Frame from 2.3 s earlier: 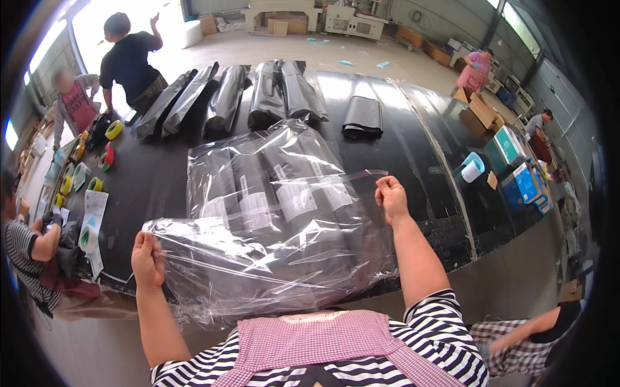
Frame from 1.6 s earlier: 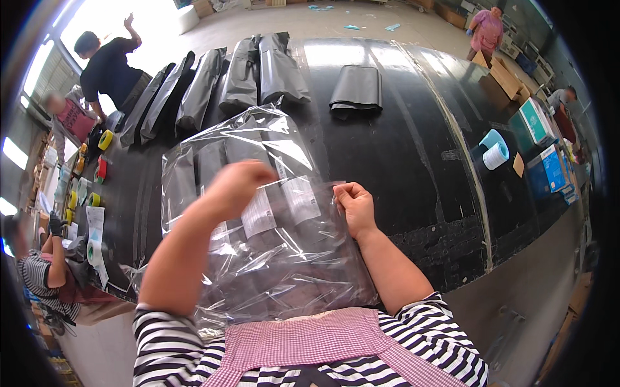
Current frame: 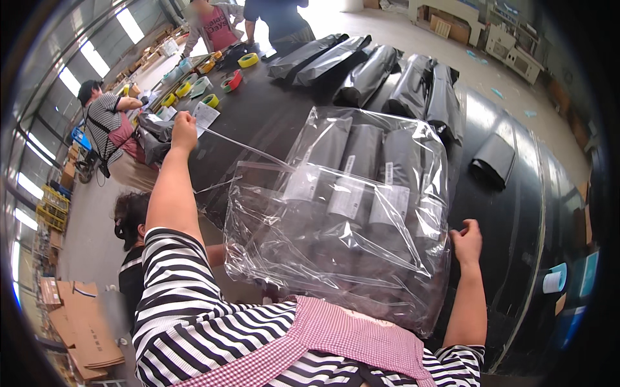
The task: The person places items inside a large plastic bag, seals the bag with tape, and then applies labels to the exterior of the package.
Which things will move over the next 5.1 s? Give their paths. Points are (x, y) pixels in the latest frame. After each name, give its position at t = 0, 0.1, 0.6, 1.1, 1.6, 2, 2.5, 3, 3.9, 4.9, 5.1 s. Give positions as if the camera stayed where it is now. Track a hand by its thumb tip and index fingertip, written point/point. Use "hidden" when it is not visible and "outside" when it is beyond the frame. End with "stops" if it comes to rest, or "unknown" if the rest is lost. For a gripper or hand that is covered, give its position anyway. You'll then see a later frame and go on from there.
large clear plastic bag of gray parcels: (349, 218) (349, 218) (343, 211) (340, 207) (317, 221) (353, 214) (372, 212) (389, 217) (359, 223) (369, 216) (369, 216)
long thin adhesive liner strip: (242, 146) (246, 151) (224, 124) (161, 148) hidden hidden hidden hidden hidden hidden hidden
left hand: (194, 117)/(189, 119) (195, 125)/(191, 124) (135, 73)/(127, 60) (48, 102)/(51, 99) (275, 347)/(276, 345) (244, 271)/(261, 270) (309, 203)/(312, 188) (341, 195)/(346, 188) (277, 287)/(286, 288) (301, 291)/(303, 285) (302, 303)/(304, 297)
right hand: (458, 230)/(464, 225) (458, 200)/(457, 186) (293, 223)/(287, 194) (276, 214)/(287, 198) (299, 173)/(294, 159) (438, 239)/(461, 213) (427, 250)/(440, 227) (453, 263)/(453, 246) (327, 233)/(319, 210) (325, 226)/(323, 211) (328, 221)/(328, 209)

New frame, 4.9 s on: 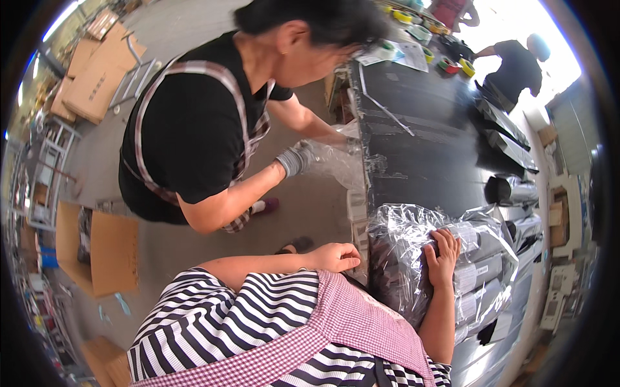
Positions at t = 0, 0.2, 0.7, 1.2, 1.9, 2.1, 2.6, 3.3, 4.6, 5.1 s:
left hand: (357, 263)/(356, 259) (341, 271)/(342, 265) (287, 286)/(286, 279) (207, 300)/(204, 298) (210, 295)/(208, 292) (211, 297)/(209, 294) (218, 325)/(216, 321) (237, 324)/(237, 321) (208, 312)/(206, 309) (200, 310)/(199, 304)
right hand: (427, 246)/(434, 234) (431, 245)/(436, 236) (428, 252)/(442, 223) (372, 297)/(384, 271) (372, 293)/(384, 269) (357, 290)/(367, 268) (343, 242)/(344, 236) (337, 240)/(339, 231) (297, 325)/(302, 318) (301, 329)/(308, 320)

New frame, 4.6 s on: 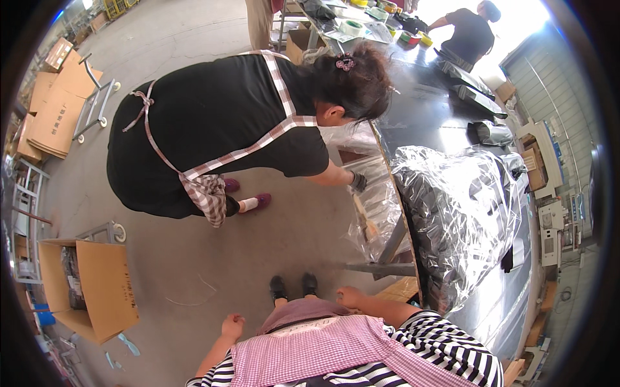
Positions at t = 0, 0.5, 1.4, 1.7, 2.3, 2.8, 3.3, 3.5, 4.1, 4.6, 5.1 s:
left hand: (243, 319)/(239, 316) (234, 319)/(228, 314) (233, 310)/(227, 305) (233, 309)/(227, 303) (237, 307)/(231, 301) (238, 306)/(232, 301) (237, 297)/(231, 292) (239, 296)/(233, 291) (265, 266)/(257, 261) (275, 259)/(268, 253) (283, 261)/(275, 255)
right hand: (336, 301)/(337, 293) (345, 301)/(347, 291) stops

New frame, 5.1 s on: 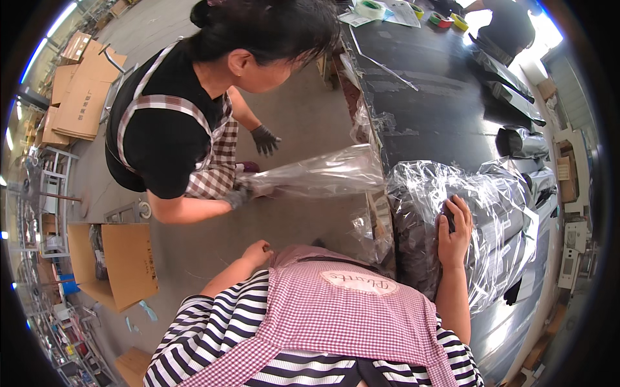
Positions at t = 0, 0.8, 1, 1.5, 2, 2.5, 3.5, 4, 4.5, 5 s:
bent thin adhesive liner strip: (378, 65) (378, 65) (378, 65) (378, 65) (378, 65) (378, 65) (372, 33) (312, 54) (324, 68) (278, 234)
left hand: (271, 253)/(267, 246) (340, 217)/(348, 198) (322, 239)/(329, 226) (273, 242)/(272, 231) (255, 229)/(254, 220) (209, 156)/(211, 149) (355, 69)/(359, 66) (309, 96)/(312, 98) (319, 95)/(323, 98) (325, 107)/(330, 110)
right hand: (444, 219)/(449, 203) (450, 216)/(451, 201) (450, 216)/(452, 202) (438, 190)/(447, 173) (363, 188)/(358, 167) (311, 192)/(321, 180) (314, 158)/(322, 160) (304, 128)/(317, 131) (321, 106)/(330, 111) (242, 252)/(242, 261)

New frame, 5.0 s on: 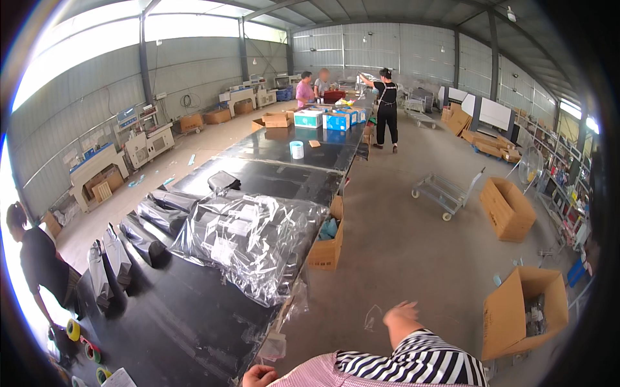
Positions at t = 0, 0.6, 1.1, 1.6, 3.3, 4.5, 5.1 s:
blue-backed shipping label sheet: outside outside outside outside (188, 376) (191, 386) outside
white shipping label: outside outside outside outside (202, 366) (197, 370) (190, 381)
left hand: (288, 366)/(287, 363) (269, 356)/(269, 352) (247, 378)/(244, 375) outside outside (191, 378)/(195, 381) (189, 379)/(195, 382)
right hand: (403, 314)/(407, 309) (282, 335)/(285, 336) (259, 330)/(257, 330) (238, 352)/(234, 352) (208, 359)/(208, 356) (206, 360)/(202, 355) (197, 374)/(195, 372)

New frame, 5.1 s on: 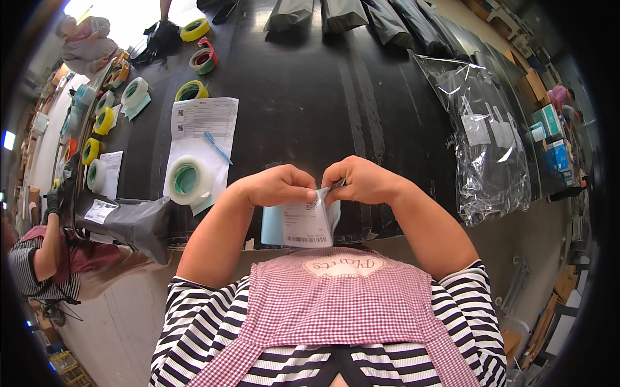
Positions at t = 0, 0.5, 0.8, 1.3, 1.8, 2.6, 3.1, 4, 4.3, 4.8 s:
blue-backed shipping label sheet: (298, 221) (298, 220) (285, 201) (239, 170) (235, 161) (211, 179) stops
white shipping label: (330, 213) (329, 212) (322, 188) (376, 86) (243, 103) (215, 105) (324, 130) (492, 225) (523, 234) (532, 235)
left hand: (314, 196)/(311, 202) (313, 196)/(310, 202) (290, 173)/(288, 181) (223, 139)/(231, 145) (210, 185)/(198, 174) (217, 196)/(201, 181) (285, 143)/(242, 95) (347, 230)/(354, 227) (433, 275)/(441, 255) (515, 224)/(515, 217)
right hand: (332, 201)/(331, 195) (326, 197)/(325, 193) (344, 195)/(344, 193) (360, 132)/(400, 89) (252, 152)/(272, 98) (238, 140)/(227, 104) (357, 141)/(354, 111) (496, 216)/(503, 207) (520, 228)/(527, 215) (532, 230)/(550, 211)

